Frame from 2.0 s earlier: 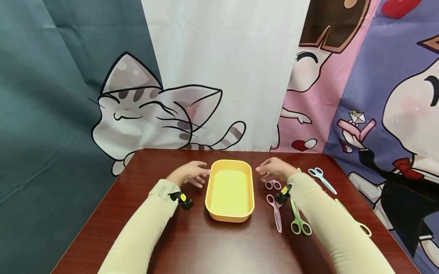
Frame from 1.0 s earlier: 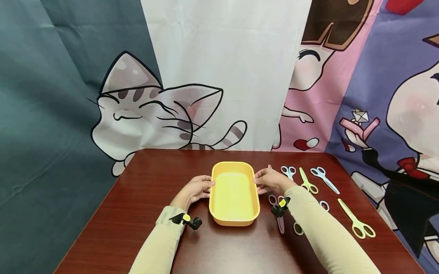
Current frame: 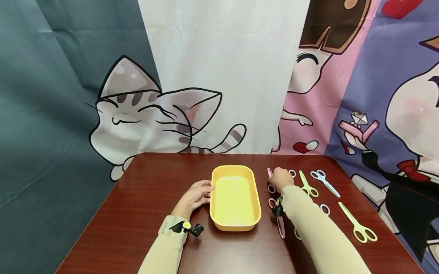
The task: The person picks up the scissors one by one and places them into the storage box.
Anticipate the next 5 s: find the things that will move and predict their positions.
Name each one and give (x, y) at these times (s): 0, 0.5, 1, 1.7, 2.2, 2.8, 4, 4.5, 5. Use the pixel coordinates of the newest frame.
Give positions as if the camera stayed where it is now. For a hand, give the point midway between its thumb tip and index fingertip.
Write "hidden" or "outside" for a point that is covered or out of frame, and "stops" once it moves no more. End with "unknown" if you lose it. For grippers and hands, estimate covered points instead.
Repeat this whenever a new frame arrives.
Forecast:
pink scissors: (272, 181) (264, 163) (238, 169) (234, 182) stops
blue scissors: (291, 177) (291, 177) (291, 177) (291, 177) (291, 177) (291, 177) (290, 181) (280, 169) (244, 164)
right hand: (273, 181) (264, 166) (239, 171) (232, 185) (231, 186) (232, 186) (292, 181) (282, 172) (246, 170)

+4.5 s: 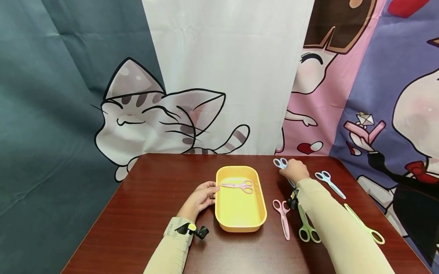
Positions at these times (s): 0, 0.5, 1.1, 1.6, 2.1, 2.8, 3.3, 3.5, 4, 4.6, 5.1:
blue scissors: (285, 170) (248, 165) (234, 187) (234, 195) stops
green scissors: (311, 187) (311, 187) (311, 187) (311, 187) (311, 187) (311, 187) (311, 187) (310, 186) (304, 179) (257, 177) (240, 190)
right hand: (286, 173) (250, 170) (236, 190) (236, 197) (236, 197) (255, 165) (307, 179) (311, 184) (304, 179) (255, 176) (235, 191)

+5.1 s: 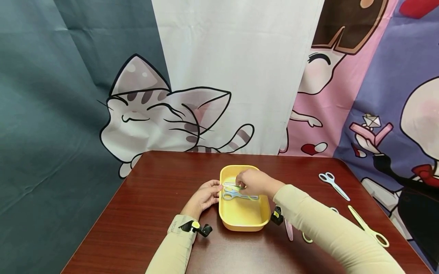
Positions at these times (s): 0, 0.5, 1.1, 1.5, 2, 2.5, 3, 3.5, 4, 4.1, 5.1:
green scissors: (245, 190) (246, 200) (245, 205) stops
blue scissors: (333, 183) (333, 183) (333, 183) (333, 183) (333, 183) (333, 183) (333, 183) (320, 173) (267, 174) (261, 178) (242, 217)
right hand: (239, 190) (242, 201) (244, 207) (244, 208) (262, 176) (321, 175) (339, 188) (321, 178) (269, 177) (262, 182) (245, 220)

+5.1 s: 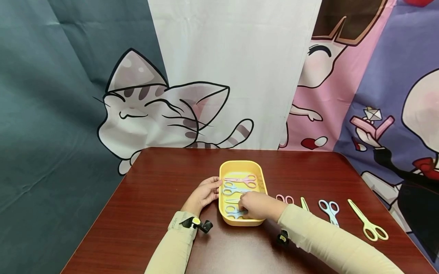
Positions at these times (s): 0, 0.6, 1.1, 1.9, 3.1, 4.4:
pink scissors: (286, 207) (286, 207) hidden hidden (287, 212) (240, 174)
right hand: (245, 216) (243, 214) (240, 193) (247, 178) (288, 217) (243, 177)

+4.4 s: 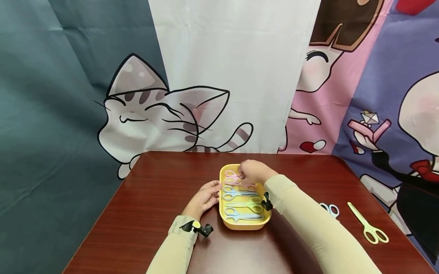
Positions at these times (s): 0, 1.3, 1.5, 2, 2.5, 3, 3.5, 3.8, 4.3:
green scissors: (311, 222) (311, 222) (311, 222) (311, 222) (311, 222) (312, 223) (311, 223) (309, 214) (283, 185)
right hand: (243, 180) (239, 179) (249, 166) (302, 184) (315, 218) (312, 224) (312, 225) (309, 215) (284, 188)

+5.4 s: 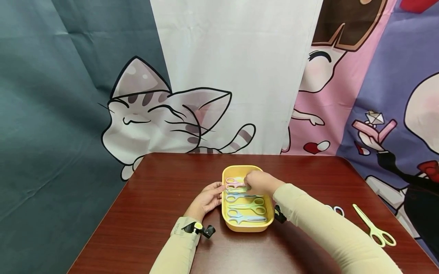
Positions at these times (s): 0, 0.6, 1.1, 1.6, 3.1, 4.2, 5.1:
blue scissors: (338, 218) (338, 218) (338, 218) hidden (342, 224) (272, 183) (245, 204)
right hand: (249, 192) (249, 195) (248, 195) (265, 178) (344, 229) (275, 189) (248, 206)

